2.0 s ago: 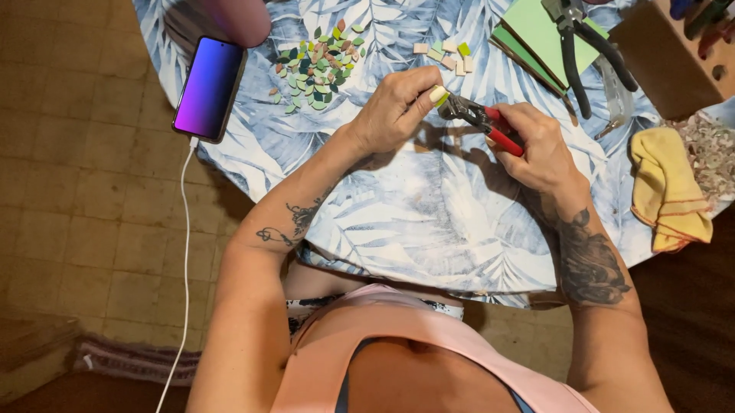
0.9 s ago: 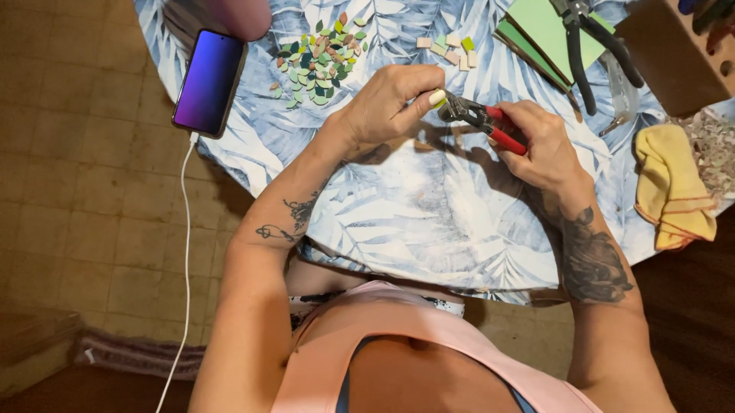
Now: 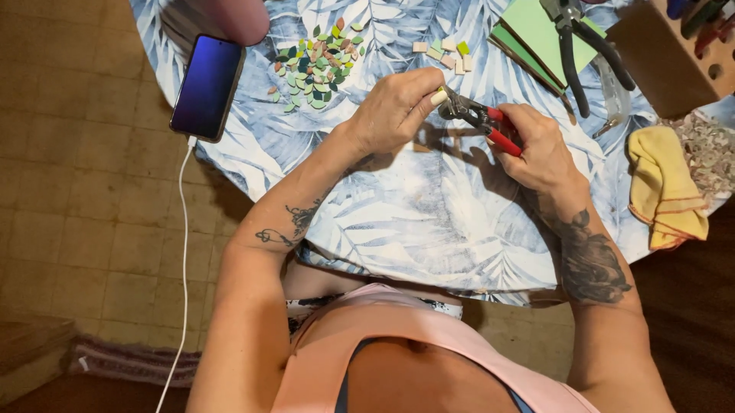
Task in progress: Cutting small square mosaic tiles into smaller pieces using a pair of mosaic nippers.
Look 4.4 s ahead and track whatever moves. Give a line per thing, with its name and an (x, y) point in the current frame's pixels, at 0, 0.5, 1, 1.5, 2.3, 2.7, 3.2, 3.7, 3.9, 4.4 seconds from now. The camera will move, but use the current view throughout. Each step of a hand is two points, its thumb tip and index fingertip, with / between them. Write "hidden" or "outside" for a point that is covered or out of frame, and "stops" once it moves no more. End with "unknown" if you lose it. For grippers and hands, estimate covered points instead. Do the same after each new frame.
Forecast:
left hand: (439, 94)/(433, 102) (430, 92)/(429, 96) (439, 95)/(430, 101) (437, 92)/(427, 105) (430, 96)/(421, 103) (435, 90)/(417, 104) (438, 95)/(418, 103) (437, 95)/(420, 106) (435, 85)/(428, 100) (439, 85)/(423, 98)

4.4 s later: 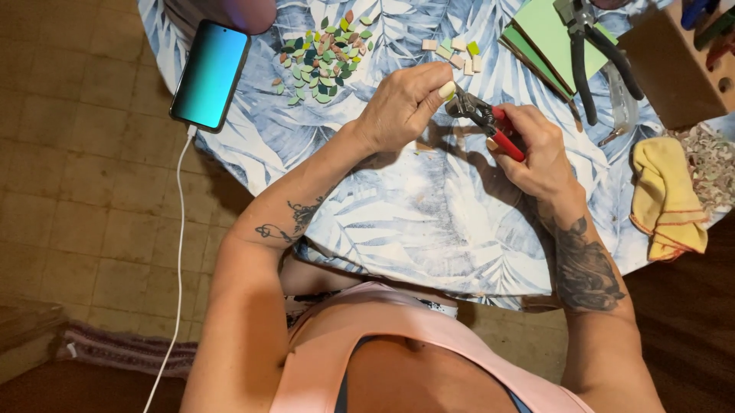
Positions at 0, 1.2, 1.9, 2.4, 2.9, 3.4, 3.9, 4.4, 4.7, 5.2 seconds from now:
red-handled mosaic nippers: (486, 119) (485, 119) (499, 106) (504, 113) (496, 120) (488, 125) (484, 129) (485, 129) stops
lime-green mosaic tile: (451, 96) (450, 97) (451, 82) (458, 95) (446, 92) (443, 111) (442, 111) (441, 106) (449, 106) (449, 102)
left hand: (450, 87)/(433, 99) (449, 89)/(436, 100) (446, 84)/(437, 96) (448, 104)/(440, 111) (445, 81)/(432, 93) (446, 97)/(432, 103) (446, 99)/(428, 104) (441, 85)/(433, 97) (451, 96)/(438, 103) (448, 91)/(440, 98)
right hand: (493, 145)/(496, 110) (493, 143)/(496, 110) (502, 127)/(504, 126) (502, 133)/(505, 117) (498, 139)/(497, 125) (497, 152)/(495, 117) (491, 154)/(492, 119) (495, 153)/(492, 121) (497, 149)/(498, 117) (496, 149)/(501, 113)

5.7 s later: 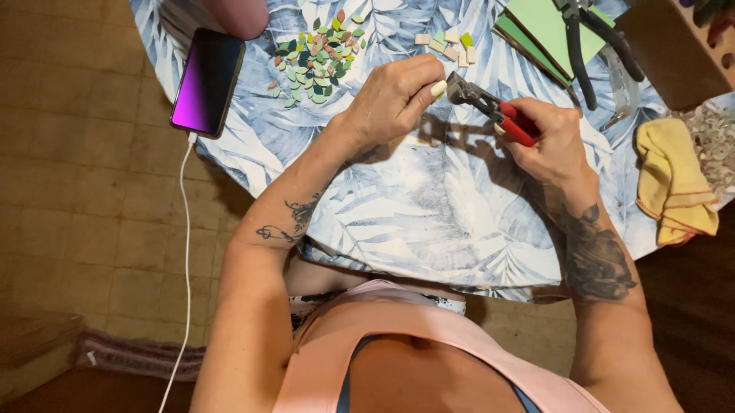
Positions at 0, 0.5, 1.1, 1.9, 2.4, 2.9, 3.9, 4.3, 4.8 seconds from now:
right hand: (500, 127)/(502, 115) (497, 136)/(498, 99) (499, 134)/(496, 108) (495, 136)/(494, 99) (497, 137)/(495, 97) (495, 137)/(496, 101) (497, 136)/(495, 98) (496, 134)/(496, 109) (495, 135)/(497, 97)

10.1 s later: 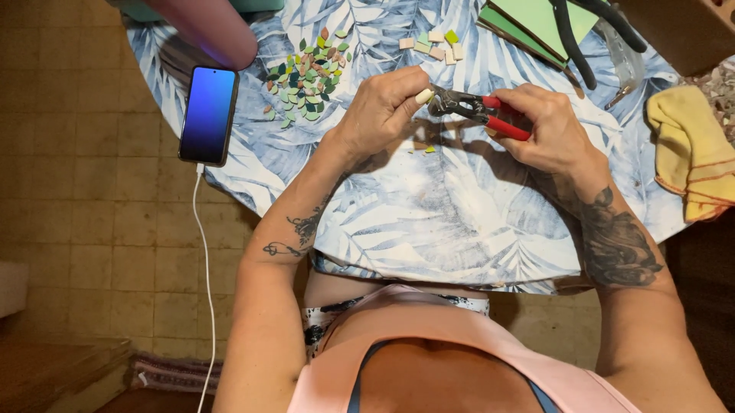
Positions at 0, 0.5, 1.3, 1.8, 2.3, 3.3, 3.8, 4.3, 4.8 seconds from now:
red-handled mosaic nippers: (479, 110) (478, 111) (478, 111) (493, 86) (494, 86) (473, 107) stops
lime-green mosaic tile: hidden hidden hidden (425, 75) (427, 73) (427, 90) (422, 81) (427, 86) (427, 88)
left hand: (426, 91)/(415, 106) (427, 93)/(412, 108) (427, 93)/(416, 108) (421, 73)/(421, 94) (401, 70)/(426, 91) (422, 85)/(412, 105) (416, 75)/(407, 97) (421, 80)/(411, 101) (421, 81)/(413, 101)
right hand: (497, 131)/(489, 98) (498, 132)/(491, 96) (496, 133)/(489, 96) (497, 110)/(499, 89) (495, 110)/(500, 87) (484, 134)/(483, 94) stops

